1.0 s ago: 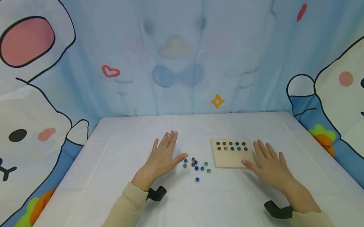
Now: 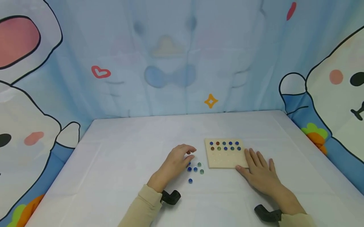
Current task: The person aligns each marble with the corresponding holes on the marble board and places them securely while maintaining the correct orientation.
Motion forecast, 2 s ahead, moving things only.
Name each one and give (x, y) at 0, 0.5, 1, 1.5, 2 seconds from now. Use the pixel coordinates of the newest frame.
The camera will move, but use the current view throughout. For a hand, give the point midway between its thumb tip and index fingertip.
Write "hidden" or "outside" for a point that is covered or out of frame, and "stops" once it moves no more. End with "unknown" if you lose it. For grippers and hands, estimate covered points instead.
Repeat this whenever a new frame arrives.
light green glass marble: (199, 165) (199, 165) (201, 164) (208, 157) (216, 153)
left hand: (204, 152) (210, 160) (212, 162) (219, 155) (226, 152)

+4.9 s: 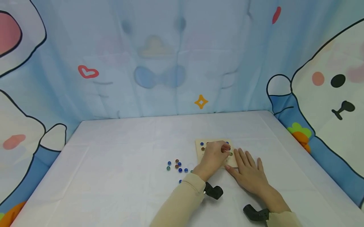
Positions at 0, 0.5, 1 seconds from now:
left hand: (238, 149) (233, 147) (224, 146)

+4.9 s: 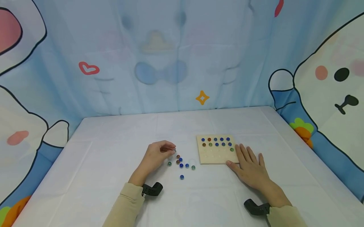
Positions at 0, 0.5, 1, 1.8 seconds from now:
blue glass marble: (175, 151) (184, 148) (195, 148) (213, 147)
left hand: (185, 148) (194, 146) (205, 145) (222, 145)

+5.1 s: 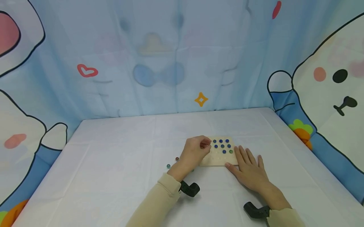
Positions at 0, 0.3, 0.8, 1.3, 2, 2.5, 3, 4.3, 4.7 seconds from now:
red glass marble: (177, 159) (177, 159) (177, 159) (177, 159) (177, 159) (178, 158) (178, 157) (181, 154) (189, 150)
left hand: (219, 143) (214, 143) (203, 145) (194, 149) (187, 152) (188, 155) (189, 155) (191, 152) (199, 147)

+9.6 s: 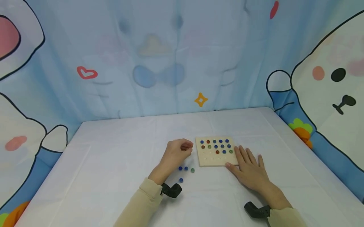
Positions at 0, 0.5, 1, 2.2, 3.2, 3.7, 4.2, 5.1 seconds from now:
teal green glass marble: (169, 167) (169, 167) (169, 167) (169, 167) (169, 166) (173, 162) (181, 156) (198, 150)
left hand: (202, 146) (193, 148) (184, 151) (179, 163) (180, 164) (184, 160) (191, 154) (208, 149)

